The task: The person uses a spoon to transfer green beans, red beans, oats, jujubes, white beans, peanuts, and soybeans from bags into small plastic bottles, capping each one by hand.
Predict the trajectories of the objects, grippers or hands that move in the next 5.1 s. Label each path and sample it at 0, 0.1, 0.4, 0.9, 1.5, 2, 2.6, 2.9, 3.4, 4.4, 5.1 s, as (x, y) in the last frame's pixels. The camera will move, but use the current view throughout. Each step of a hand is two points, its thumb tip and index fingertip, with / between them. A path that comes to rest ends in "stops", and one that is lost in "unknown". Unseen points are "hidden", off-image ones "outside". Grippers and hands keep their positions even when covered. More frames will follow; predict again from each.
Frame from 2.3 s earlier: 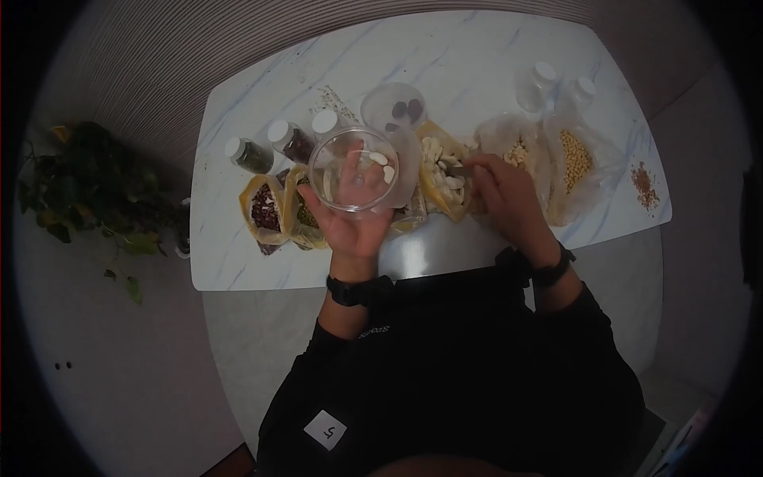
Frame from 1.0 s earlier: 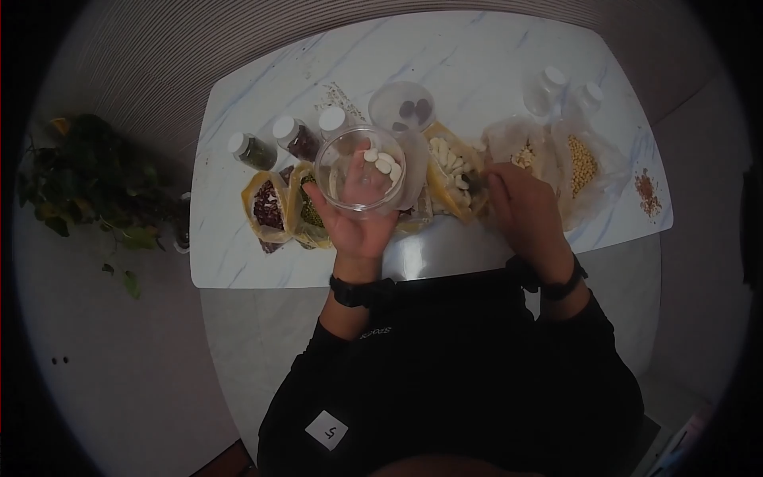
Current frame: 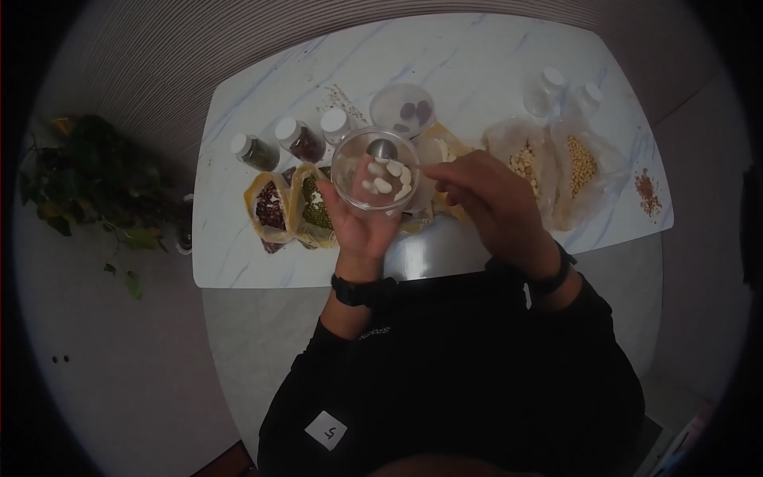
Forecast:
round clear plastic tub: (376, 173) (373, 172) (359, 172) (366, 172) (374, 171) (345, 172) (315, 314) (382, 306) (403, 295) (349, 110) (376, 120)
round translucent tub lid: (417, 181) (418, 181) (407, 169) (412, 173) (417, 179) (396, 170) (356, 318) (403, 325) (422, 315) (403, 116) (428, 134)
metal measuring spoon: (403, 160) (414, 149) (473, 160) (475, 172) (407, 159) (479, 235) (459, 250) (455, 262) (482, 233) (469, 170) (466, 98)
right hand: (459, 178)/(438, 161) (463, 178)/(444, 160) (492, 168)/(486, 155) (502, 162)/(486, 164) (464, 181)/(444, 161) (512, 215)/(496, 219) (488, 235)/(475, 237) (477, 255)/(467, 252) (514, 236)/(504, 226) (485, 161)/(478, 160) (525, 101)/(496, 93)

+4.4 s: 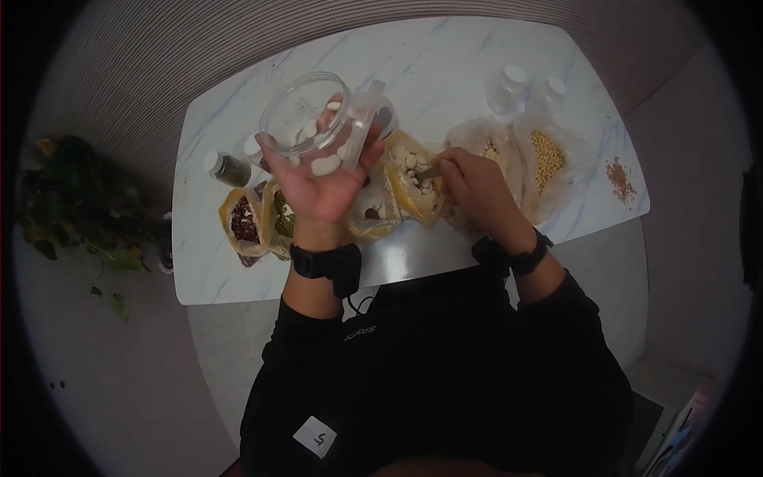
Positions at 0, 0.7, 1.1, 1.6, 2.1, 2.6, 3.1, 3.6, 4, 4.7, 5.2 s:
round clear plastic tub: (310, 123) (337, 131) (306, 137) (301, 138) (319, 137) (336, 139) (304, 139) (305, 138) (331, 137) (307, 139) (309, 138)
round translucent tub lid: (362, 125) (388, 141) (354, 132) (349, 133) (371, 130) (384, 142) (354, 131) (355, 133) (382, 133) (359, 132) (361, 133)
metal measuring spoon: (430, 173) (416, 103) (429, 123) (419, 171) (450, 131) (370, 106) (423, 152) (431, 169) (447, 113) (424, 161) (446, 152)
left hand: (260, 138)/(337, 99) (276, 143)/(344, 107) (255, 160)/(319, 115) (253, 162)/(316, 114) (260, 159)/(318, 114) (277, 151)/(338, 112) (256, 162)/(317, 115) (257, 164)/(317, 116) (265, 159)/(323, 114) (255, 163)/(315, 114) (256, 164)/(314, 115)
right hand: (445, 163)/(439, 163) (474, 101)/(446, 96) (467, 125)/(457, 114) (434, 162)/(428, 164) (495, 114)/(472, 115) (418, 128)/(399, 108) (448, 147)/(442, 145) (454, 154)/(442, 161) (503, 101)/(474, 101) (442, 157)/(436, 149) (479, 136)/(461, 140)

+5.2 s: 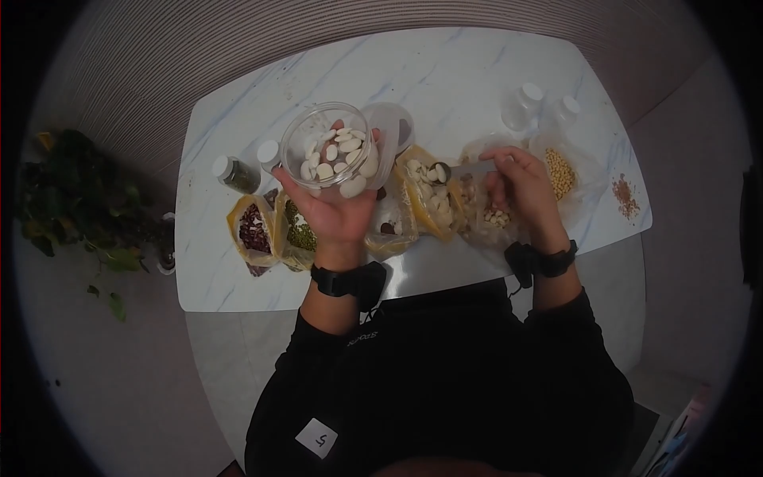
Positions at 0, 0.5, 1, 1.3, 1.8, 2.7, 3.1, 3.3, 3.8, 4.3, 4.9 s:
round clear plastic tub: (329, 149) (354, 151) (326, 149) (329, 149) (352, 150) (331, 149) (336, 149) (352, 151) (332, 152) (330, 150) (357, 152)
round translucent tub lid: (383, 147) (405, 151) (381, 146) (384, 147) (404, 148) (386, 147) (392, 145) (406, 158) (390, 145) (386, 147) (411, 155)
metal measuring spoon: (466, 169) (388, 131) (453, 191) (450, 194) (478, 137) (446, 187) (481, 158) (438, 131) (447, 175) (461, 182) (393, 132)
left hand: (273, 173)/(334, 124) (289, 165)/(348, 122) (274, 172)/(331, 125) (273, 176)/(331, 125) (286, 167)/(344, 123) (276, 172)/(336, 125) (276, 174)/(332, 125) (288, 166)/(343, 122) (274, 172)/(335, 125) (275, 171)/(338, 125) (291, 166)/(347, 122)
right hand: (500, 155)/(482, 158) (444, 140)/(422, 128) (472, 185)/(468, 181) (466, 180)/(457, 187) (533, 125)/(505, 125) (467, 177)/(461, 178) (517, 144)/(498, 146) (505, 128)/(483, 118) (473, 170)/(465, 164) (484, 166)/(470, 172) (443, 145)/(426, 132)

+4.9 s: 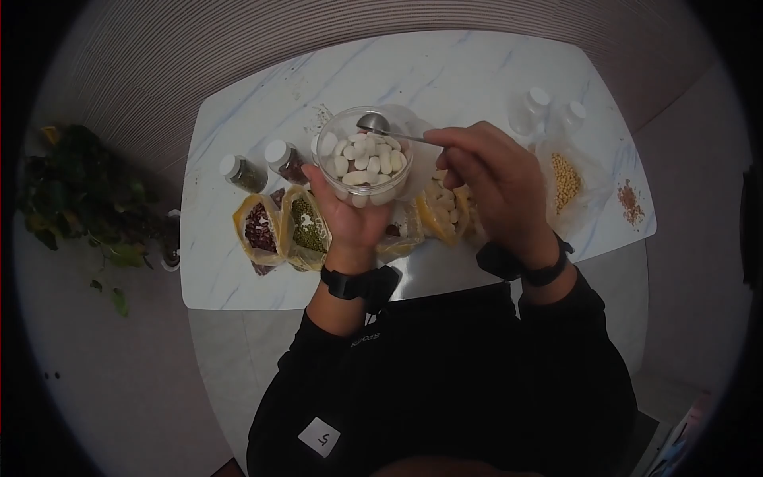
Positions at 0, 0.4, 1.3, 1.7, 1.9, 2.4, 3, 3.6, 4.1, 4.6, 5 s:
round clear plastic tub: (365, 154) (335, 153) (360, 154) (342, 152) (343, 152) (351, 153) (362, 154) (336, 153) (363, 168) (400, 187) (389, 182)
round translucent tub lid: (418, 157) (392, 150) (414, 157) (401, 147) (402, 148) (408, 153) (416, 158) (391, 147) (423, 175) (397, 185) (412, 176)
metal measuring spoon: (402, 135) (459, 181) (436, 128) (467, 163) (455, 185) (468, 180) (427, 126) (438, 190) hidden hidden hidden
left hand: (299, 166)/(355, 124) (277, 176)/(336, 127) (296, 167)/(359, 126) (282, 172)/(341, 128) (282, 173)/(343, 128) unknown
right hand: (451, 150)/(435, 136) (479, 170)/(475, 167) (502, 129)/(480, 116) (496, 160)/(488, 153) (470, 180)/(469, 178) (491, 170)/(477, 173) (487, 132)/(469, 117) (453, 216)/(450, 197) (403, 215)/(426, 136) (399, 234)/(385, 135) (391, 220)/(413, 131)

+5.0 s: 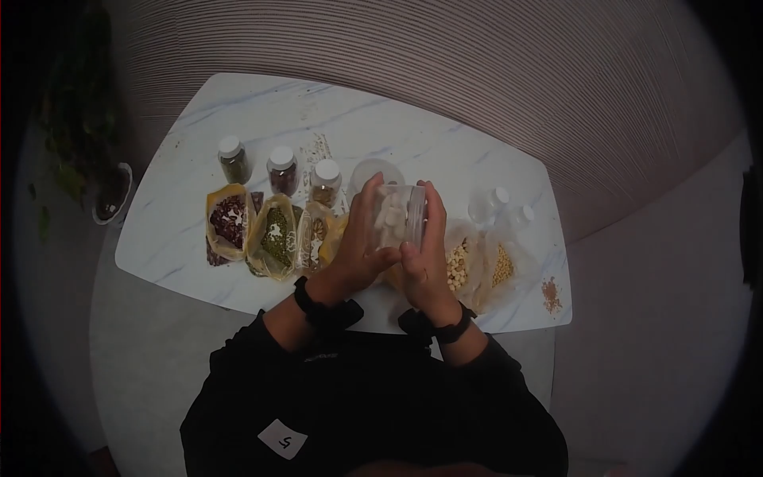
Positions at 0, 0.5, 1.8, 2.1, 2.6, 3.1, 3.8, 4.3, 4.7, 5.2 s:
round clear plastic tub: (395, 217) (455, 172) (439, 193) stops
round translucent tub lid: (416, 218) (459, 164) (441, 188) stops
metal measuring spoon: hidden hidden hidden hidden hidden hidden (406, 248) (408, 242) (492, 251) (449, 266)
small clear plastic bottle: (489, 206) hidden (454, 217) (439, 229) (438, 243) (418, 233) (368, 164) (368, 166) (374, 169) (379, 173)
white bottle cap: (501, 196) hidden (500, 219) (491, 227) (490, 236) (520, 232) (387, 214) (386, 215) (392, 218) (398, 221)
left hand: (392, 250)/(379, 178) (318, 180)/(359, 162) (461, 210)/(452, 188) (437, 200)/(453, 214) (449, 212)/(450, 217) (412, 185)/(443, 208) (342, 162)/(398, 172) (344, 162)/(399, 174) (354, 161)/(406, 177) (363, 163)/(415, 181)
right hand: (396, 244)/(426, 186) (441, 182)/(468, 142) (489, 223)/(501, 201) (480, 248)/(497, 218) (481, 256)/(492, 221) (504, 248)/(526, 225) (422, 289)/(417, 271) (423, 265)/(410, 251) (508, 251)/(504, 247) (457, 266)/(453, 263)

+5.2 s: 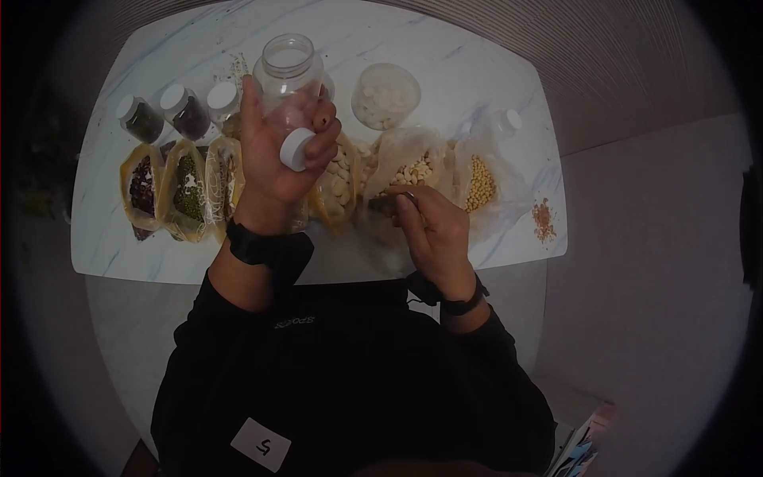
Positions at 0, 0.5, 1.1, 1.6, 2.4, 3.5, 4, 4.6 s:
metal measuring spoon: (391, 202) (445, 189) (488, 182) (444, 140) (456, 185) (425, 201) (499, 172) (447, 181)
small clear plastic bottle: (290, 83) (346, 108) (383, 128) (390, 131) (372, 119) (375, 121) (387, 130) (371, 118)
white bottle cap: (298, 149) (328, 167) (342, 177) (344, 183) (339, 175) (341, 178) (347, 185) (337, 178)
left hand: (242, 79)/(321, 85) (294, 87)/(365, 103) (339, 96)/(379, 120) (346, 103)/(385, 137) (327, 94)/(375, 125) (332, 99)/(381, 130) (343, 103)/(385, 134) (322, 97)/(374, 126)
right hand: (401, 201)/(397, 196) (466, 184)/(460, 179) (518, 183)/(500, 174) (479, 179)/(468, 151) (480, 180)/(463, 179) (443, 191)/(433, 196) (549, 187)/(522, 173) (471, 182)/(464, 178)

